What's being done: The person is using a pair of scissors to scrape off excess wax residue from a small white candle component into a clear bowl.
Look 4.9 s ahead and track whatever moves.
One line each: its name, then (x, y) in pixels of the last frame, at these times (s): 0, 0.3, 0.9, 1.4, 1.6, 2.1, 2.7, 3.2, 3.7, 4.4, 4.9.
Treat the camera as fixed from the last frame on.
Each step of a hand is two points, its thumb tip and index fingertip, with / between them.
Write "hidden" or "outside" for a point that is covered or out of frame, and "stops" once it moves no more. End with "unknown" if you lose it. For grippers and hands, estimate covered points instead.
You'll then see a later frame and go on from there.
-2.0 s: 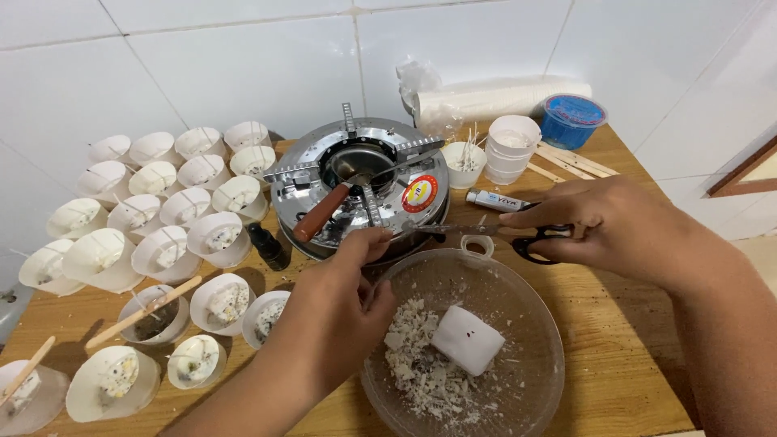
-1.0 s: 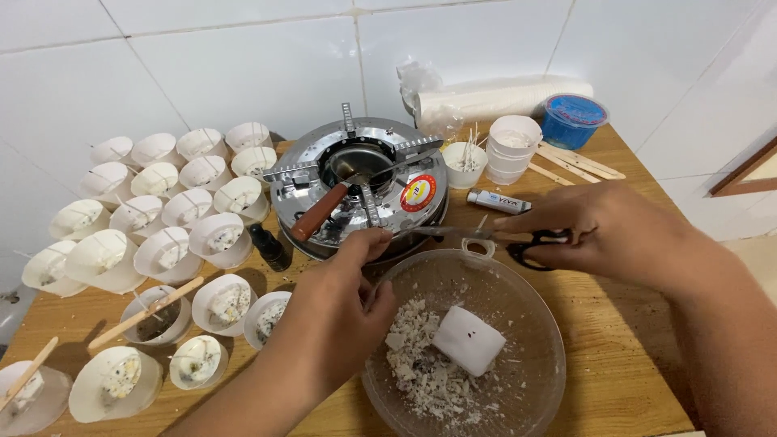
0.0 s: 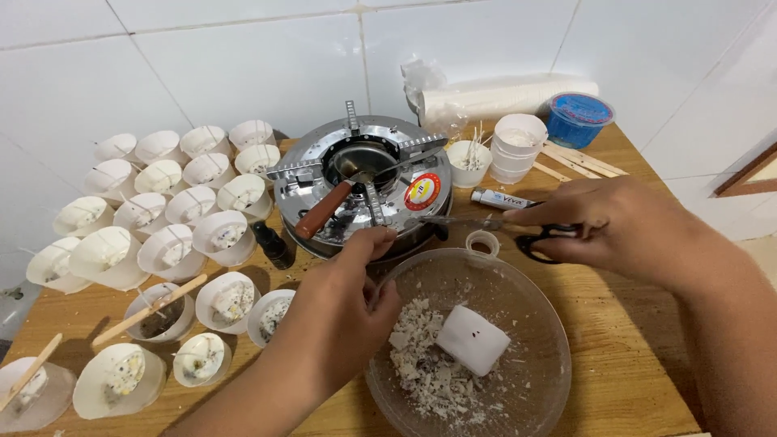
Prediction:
black-handled scissors: (500, 226) (490, 232) (498, 230) (490, 236) (498, 230) (492, 237) (489, 237) (495, 227) (495, 227) (495, 232) (497, 234)
right hand: (541, 252)/(507, 222) (529, 258)/(498, 229) (535, 255)/(498, 224) (523, 262)/(492, 229) (533, 256)/(499, 223) (526, 263)/(494, 232) (523, 262)/(492, 230) (528, 257)/(497, 226) (529, 256)/(495, 224) (527, 260)/(499, 226) (529, 263)/(502, 228)

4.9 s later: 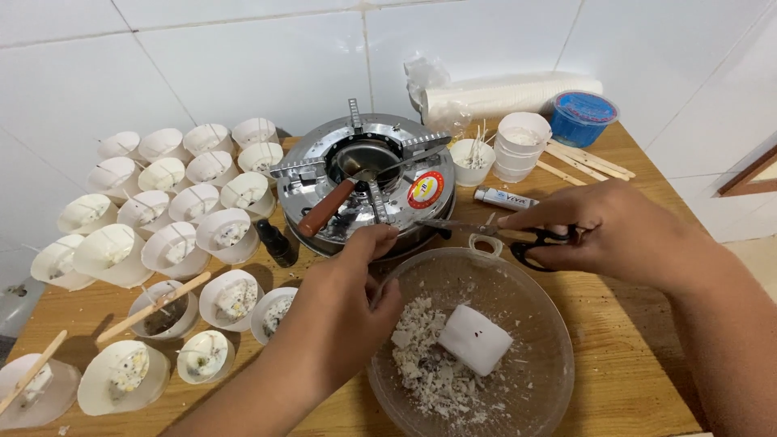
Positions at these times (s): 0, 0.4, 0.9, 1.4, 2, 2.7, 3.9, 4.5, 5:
black-handled scissors: (500, 232) (503, 225) (491, 234) (490, 227) (503, 224) (528, 216) (554, 292) (550, 297) (541, 291)
clear plastic bowl: (471, 344) (471, 344) (471, 344) (471, 344) (471, 344) (471, 344) (471, 344) (455, 353) (457, 341)
left hand: (395, 286)/(398, 236) (396, 289)/(397, 235) (395, 289)/(397, 235) (394, 287)/(397, 237) (396, 287)/(397, 234) (405, 287)/(403, 242) (420, 334)/(410, 332) (366, 324)/(376, 351) (430, 302)/(433, 275)
right hand: (533, 262)/(505, 226) (540, 253)/(512, 214) (523, 262)/(496, 221) (523, 257)/(496, 224) (538, 243)/(505, 210) (571, 237)/(546, 196) (609, 292)/(624, 272) (605, 302)/(555, 294) (589, 308)/(568, 283)

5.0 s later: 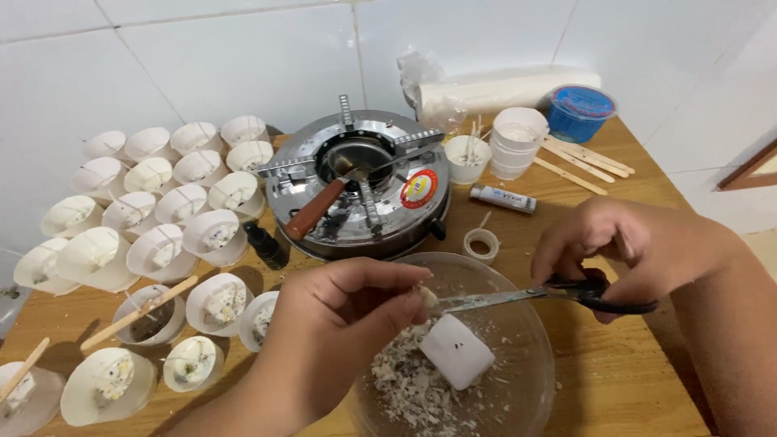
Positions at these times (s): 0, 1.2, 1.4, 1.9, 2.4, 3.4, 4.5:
black-handled scissors: (537, 293) (469, 301) (468, 300) (466, 303) (462, 300) (461, 298) (452, 290)
small white wax piece: (426, 297) (417, 285) (420, 286) (423, 292) (422, 290) (420, 285) (408, 273)
left hand: (421, 306)/(425, 277) (408, 293)/(402, 285) (412, 298)/(407, 300) (416, 300)/(410, 298) (418, 305)/(406, 306) (414, 301)/(402, 303) (396, 283)/(400, 270)
right hand: (586, 310)/(565, 284) (494, 361)/(474, 306) (492, 359)/(475, 305) (487, 361)/(474, 311) (493, 344)/(477, 304) (489, 350)/(468, 304) (467, 352)/(450, 291)

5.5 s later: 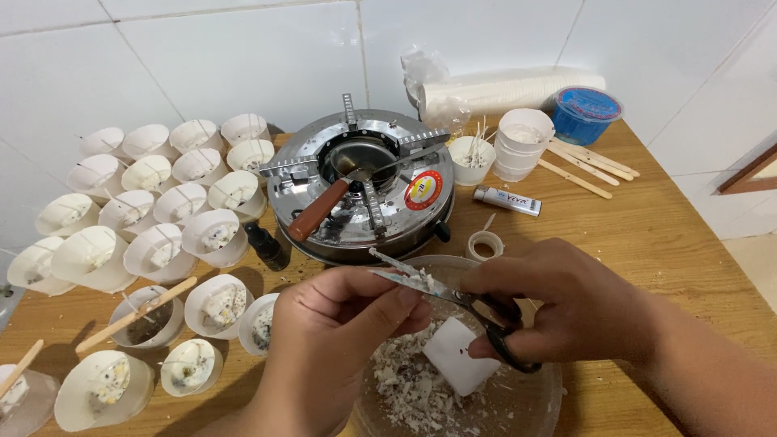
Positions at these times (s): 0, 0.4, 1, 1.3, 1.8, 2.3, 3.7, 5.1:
black-handled scissors: (461, 299) (461, 299) (480, 281) (463, 296) (463, 296) (463, 296) (464, 295) (470, 279)
left hand: (409, 295)/(406, 294) (407, 298)/(391, 273) (399, 286)/(398, 272) (398, 291)/(401, 275) (401, 295)/(396, 281) (397, 293)/(394, 277) (388, 288)/(388, 273) (387, 282)/(393, 248)
right hand: (475, 356)/(448, 296) (471, 356)/(463, 304) (491, 342)/(476, 283) (477, 356)/(463, 297) (471, 346)/(473, 304) (473, 347)/(471, 301) (472, 332)/(459, 289) (489, 294)/(460, 267)

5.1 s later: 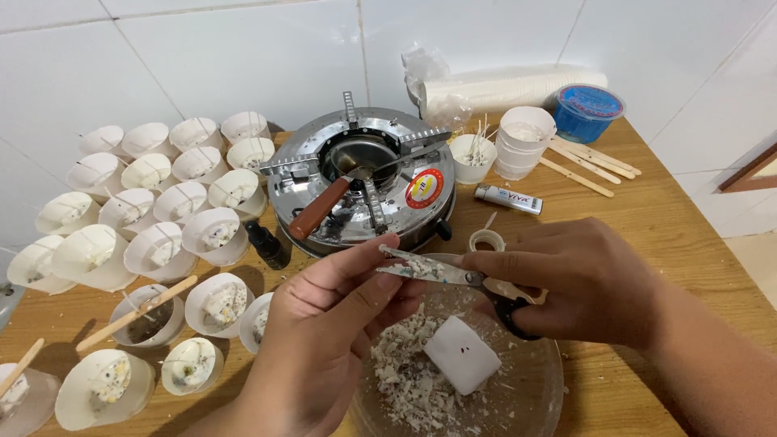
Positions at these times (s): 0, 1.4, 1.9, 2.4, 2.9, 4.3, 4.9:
black-handled scissors: (471, 278) (544, 319) (543, 316) (541, 307) (546, 309) (502, 285) (538, 355)
small white wax piece: hidden hidden hidden hidden (430, 305) (407, 277) (403, 264)
left hand: (388, 281)/(394, 247) (411, 344)/(433, 333) (427, 416)/(408, 385) (430, 362)/(422, 367) (409, 298)/(413, 306) (390, 282)/(397, 280) (396, 274)/(400, 253)
right hand: (490, 293)/(462, 266) (570, 367)/(570, 359) (568, 363)/(557, 354) (568, 358)/(554, 342) (583, 372)/(546, 336) (539, 359)/(478, 316) (577, 416)/(544, 383)

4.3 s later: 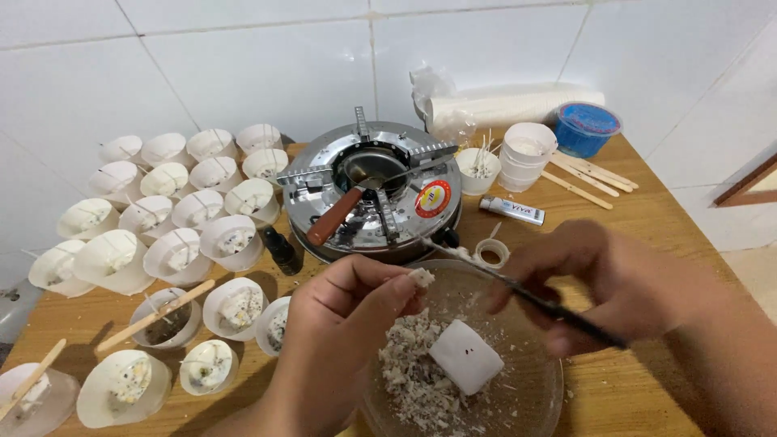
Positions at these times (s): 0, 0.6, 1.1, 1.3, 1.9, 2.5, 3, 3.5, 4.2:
black-handled scissors: (512, 285) (546, 352) (507, 287) (506, 281) (468, 309) stops
small white wax piece: (420, 278) (416, 266) (392, 248) (392, 249) (416, 274) (429, 287) stops
left hand: (404, 283)/(410, 282) (409, 276)/(413, 256) (383, 259)/(381, 233) (382, 260)/(383, 233) (409, 280)/(414, 269) (422, 297)/(420, 289) stops
right hand: (549, 352)/(489, 316) (585, 406)/(551, 380) (525, 344)/(507, 317) (515, 331)/(501, 306) (472, 363)/(466, 305) (469, 370)/(454, 306) (466, 363)/(449, 307) (464, 365)/(453, 314) (463, 367)/(452, 317)

